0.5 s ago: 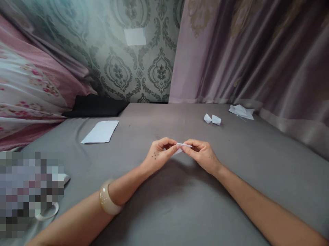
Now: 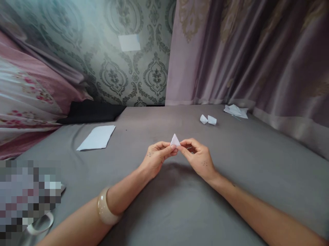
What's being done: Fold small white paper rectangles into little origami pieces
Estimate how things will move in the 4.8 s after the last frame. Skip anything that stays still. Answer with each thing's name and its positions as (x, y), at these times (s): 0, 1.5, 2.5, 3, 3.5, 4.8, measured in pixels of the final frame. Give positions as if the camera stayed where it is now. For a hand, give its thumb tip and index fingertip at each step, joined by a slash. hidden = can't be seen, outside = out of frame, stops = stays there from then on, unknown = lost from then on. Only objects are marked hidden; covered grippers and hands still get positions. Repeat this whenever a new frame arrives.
folded white paper boat: (175, 141) (181, 154) (179, 156) (178, 157) (179, 149) (178, 154)
left hand: (176, 147)/(174, 147) (179, 152)/(177, 158) (180, 160)/(180, 162) (180, 157)/(180, 157) (179, 151)/(176, 146) (178, 147)/(177, 152)
right hand: (179, 147)/(180, 146) (183, 155)/(180, 162) (184, 157)/(181, 163) (181, 155)/(180, 159) (180, 151)/(185, 149) (174, 154)/(176, 163)

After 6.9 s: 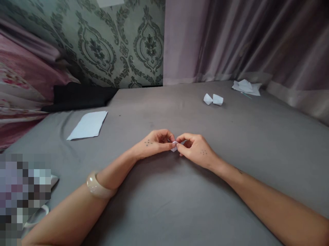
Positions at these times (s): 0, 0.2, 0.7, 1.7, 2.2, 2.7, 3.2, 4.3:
left hand: (178, 145)/(175, 144) (177, 149)/(174, 145) (175, 150)/(173, 145) (173, 147)/(173, 142) (168, 147)/(168, 147) (168, 147)/(173, 145) (170, 146)/(175, 144) (170, 145)/(173, 148)
right hand: (176, 146)/(175, 146) (175, 146)/(175, 147) (175, 147)/(174, 146) (178, 142)/(177, 143) (182, 139)/(183, 139) (186, 141)/(185, 142) (185, 146)/(177, 144) (186, 145)/(180, 147)

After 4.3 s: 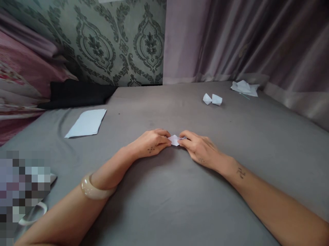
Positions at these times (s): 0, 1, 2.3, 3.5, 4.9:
folded white paper boat: (174, 140) (175, 140) (173, 132) (173, 129) (175, 141)
left hand: (170, 144)/(172, 147) (172, 139)/(165, 138) (175, 133)/(174, 133) (171, 127)/(172, 130) (176, 137)/(181, 134)
right hand: (186, 144)/(179, 145) (180, 138)/(182, 143) (179, 135)/(185, 134) (175, 139)/(171, 144) (180, 141)/(177, 143)

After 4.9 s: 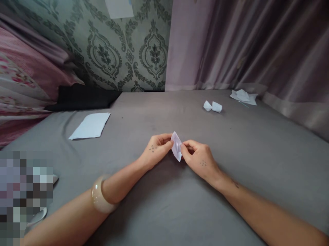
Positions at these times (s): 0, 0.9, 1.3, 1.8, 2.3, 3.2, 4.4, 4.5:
folded white paper boat: (176, 146) (176, 150) (177, 151) (180, 154) (175, 147) (174, 140) (177, 144) (177, 144)
left hand: (178, 141)/(182, 139) (177, 142)/(177, 147) (177, 144)/(178, 149) (179, 146)/(179, 150) (172, 139)/(172, 139) (168, 137)/(167, 135) (171, 144)/(174, 149) (171, 144)/(174, 149)
right hand: (182, 146)/(178, 148) (176, 146)/(178, 154) (178, 147)/(176, 148) (179, 142)/(177, 145) (177, 145)/(174, 142) (180, 145)/(176, 142) (184, 142)/(179, 145) (183, 142)/(179, 145)

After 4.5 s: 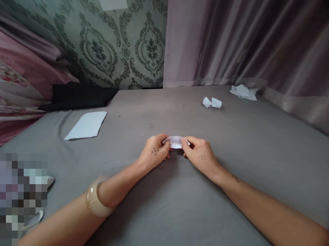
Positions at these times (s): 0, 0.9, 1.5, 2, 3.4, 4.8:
folded white paper boat: (176, 142) (176, 143) (175, 143) (175, 142) (173, 147) (177, 127)
left hand: (169, 143)/(173, 147) (172, 139)/(174, 147) (172, 137)/(173, 135) (176, 141)/(176, 143) (172, 146)/(171, 150) (163, 126)/(163, 130)
right hand: (182, 140)/(178, 143) (182, 142)/(179, 150) (178, 145)/(174, 147) (175, 143)/(175, 150) (175, 147)/(176, 153) (185, 134)/(182, 135)

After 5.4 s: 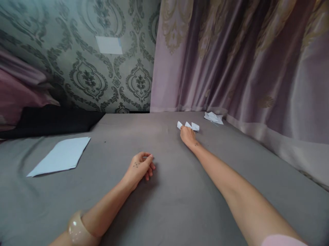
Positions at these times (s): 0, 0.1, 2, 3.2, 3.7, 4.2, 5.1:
white rectangular paper sheet: (63, 155) (63, 155) (63, 155) hidden (71, 152) (101, 158) (157, 169)
left hand: (156, 154)/(153, 156) (156, 154)/(153, 156) (77, 147)/(70, 146) unknown
right hand: (183, 129)/(181, 130) (183, 129)/(181, 129) (172, 164)/(171, 157) (172, 165)/(170, 157) (172, 165)/(170, 157) (172, 164)/(170, 157) (169, 169)/(167, 156)

